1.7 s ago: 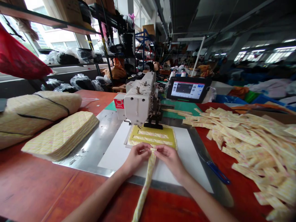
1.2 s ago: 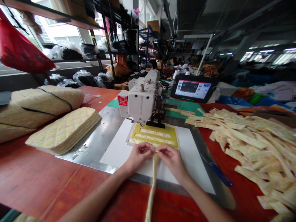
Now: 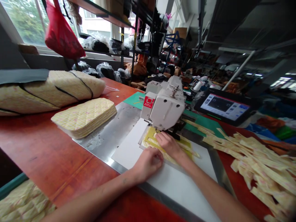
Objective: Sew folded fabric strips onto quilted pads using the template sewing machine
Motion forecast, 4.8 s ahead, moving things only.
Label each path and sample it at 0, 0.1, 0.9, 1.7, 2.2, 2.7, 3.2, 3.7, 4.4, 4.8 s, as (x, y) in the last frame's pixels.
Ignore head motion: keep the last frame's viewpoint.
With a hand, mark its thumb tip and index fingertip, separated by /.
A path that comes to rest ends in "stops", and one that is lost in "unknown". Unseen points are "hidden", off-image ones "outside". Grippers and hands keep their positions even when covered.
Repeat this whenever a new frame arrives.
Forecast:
yellow fabric strip: (179, 145) (179, 145) (176, 144) (180, 146) (177, 141) (179, 146) (175, 144) (152, 135) (148, 130) (147, 129)
left hand: (158, 163)/(163, 162) (156, 161)/(161, 161) (152, 141)/(160, 137) (154, 143)/(157, 142) (151, 139)/(153, 139) (153, 144)/(154, 145) (148, 159)/(158, 150) (155, 164)/(160, 158) (161, 138)/(157, 138) (160, 137)/(156, 138)
right hand: (161, 139)/(157, 143) (161, 138)/(156, 142) (160, 142)/(152, 135) (168, 145)/(161, 140) (167, 141)/(160, 136) (170, 146)/(162, 141) (189, 151)/(181, 147) (173, 147)/(167, 149) (159, 139)/(159, 138) (160, 139)/(159, 139)

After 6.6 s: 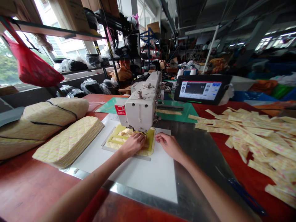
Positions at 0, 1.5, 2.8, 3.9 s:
yellow fabric strip: (129, 131) (129, 132) (129, 131) (138, 135)
left hand: (146, 142)/(145, 141) (139, 142)/(146, 141) (136, 140)/(141, 138) (126, 163)/(122, 180)
right hand: (160, 139)/(155, 138) (152, 144)/(146, 141) (151, 144)/(145, 141) (174, 161)/(168, 158)

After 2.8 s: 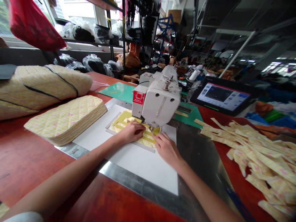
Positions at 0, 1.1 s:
yellow fabric strip: (136, 121) (150, 129)
left hand: (142, 132)/(147, 131) (135, 155)/(127, 171)
right hand: (157, 140)/(150, 135) (180, 161)/(173, 157)

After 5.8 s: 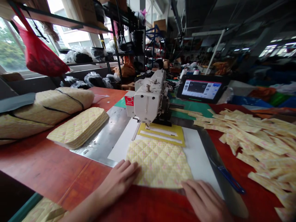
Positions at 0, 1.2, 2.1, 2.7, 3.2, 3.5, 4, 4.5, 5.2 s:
yellow fabric strip: hidden hidden hidden hidden hidden hidden (183, 150) (162, 186) (165, 187)
yellow quilted pad: (158, 162) (159, 139) stops
left hand: (137, 173)/(143, 168) (136, 143)/(139, 144) (137, 145)/(140, 143) (138, 144)/(138, 144) (139, 145)/(140, 144) (139, 142)/(139, 144) (148, 135)/(155, 133) (165, 153)/(161, 152) (165, 154)/(162, 155)
right hand: (193, 188)/(180, 180) (178, 154)/(173, 150) (176, 155)/(173, 152) (176, 157)/(173, 151) (221, 131)/(214, 126) (220, 117)/(216, 118) (191, 123)/(191, 124) (164, 153)/(165, 153) (167, 153)/(165, 155)

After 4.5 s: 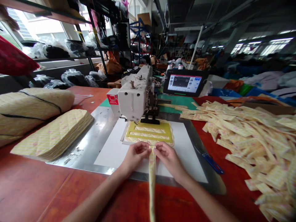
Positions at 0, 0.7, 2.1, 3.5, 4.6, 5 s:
yellow fabric strip: (152, 182) (155, 182) (150, 127) (156, 126) (155, 128) (155, 129)
left hand: (154, 149)/(151, 149) (153, 151)/(151, 151) (127, 137)/(131, 133) (135, 131)/(138, 130) (133, 134)/(135, 135) (131, 136)/(134, 136)
right hand: (153, 150)/(154, 149) (155, 149)/(155, 151) (137, 133)/(133, 129) (149, 130)/(144, 128) (150, 128)/(152, 128) (161, 127)/(164, 129)

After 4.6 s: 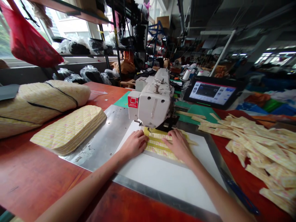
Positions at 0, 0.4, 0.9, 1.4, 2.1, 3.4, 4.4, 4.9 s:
yellow fabric strip: (170, 138) (170, 139) (138, 134) (136, 131) (137, 131) (137, 133) (135, 125) (135, 125)
left hand: (146, 141)/(148, 142) (144, 144)/(147, 144) (152, 147)/(155, 145) (151, 140)/(151, 141) (150, 143)/(150, 143) (154, 146)/(155, 147) (150, 139)/(149, 140) (142, 136)/(151, 137)
right hand: (164, 137)/(167, 138) (178, 138)/(181, 141) (155, 146)/(152, 143) (152, 141)/(153, 139) (154, 143)/(153, 142) (162, 139)/(161, 138) (164, 138)/(162, 139) (156, 142)/(151, 138)

